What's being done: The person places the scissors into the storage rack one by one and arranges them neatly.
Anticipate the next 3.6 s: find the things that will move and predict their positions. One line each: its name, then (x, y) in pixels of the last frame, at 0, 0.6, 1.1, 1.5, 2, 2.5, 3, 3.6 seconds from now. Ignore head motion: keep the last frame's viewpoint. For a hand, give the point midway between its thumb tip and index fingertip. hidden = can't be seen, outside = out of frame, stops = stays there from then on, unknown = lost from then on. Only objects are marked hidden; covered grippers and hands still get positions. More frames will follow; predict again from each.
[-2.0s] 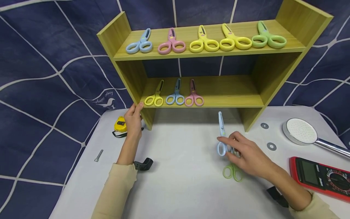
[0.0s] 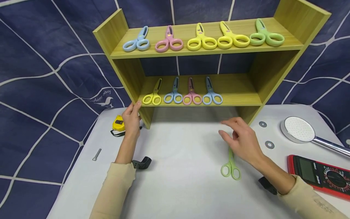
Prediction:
small light green scissors: (231, 164) (231, 162) (230, 162) (230, 163) (228, 159) (238, 129) (240, 111) (233, 98)
right hand: (221, 128) (222, 167) (224, 175) (225, 176) (223, 171) (232, 141) (237, 118) (238, 100)

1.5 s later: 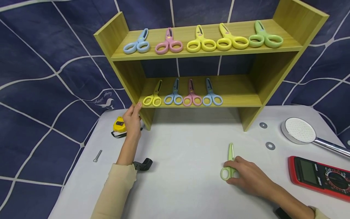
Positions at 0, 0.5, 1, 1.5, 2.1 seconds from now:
small light green scissors: (230, 164) (228, 160) (238, 130) (239, 112) (233, 99)
right hand: (225, 177) (224, 172) (232, 142) (236, 119) (238, 101)

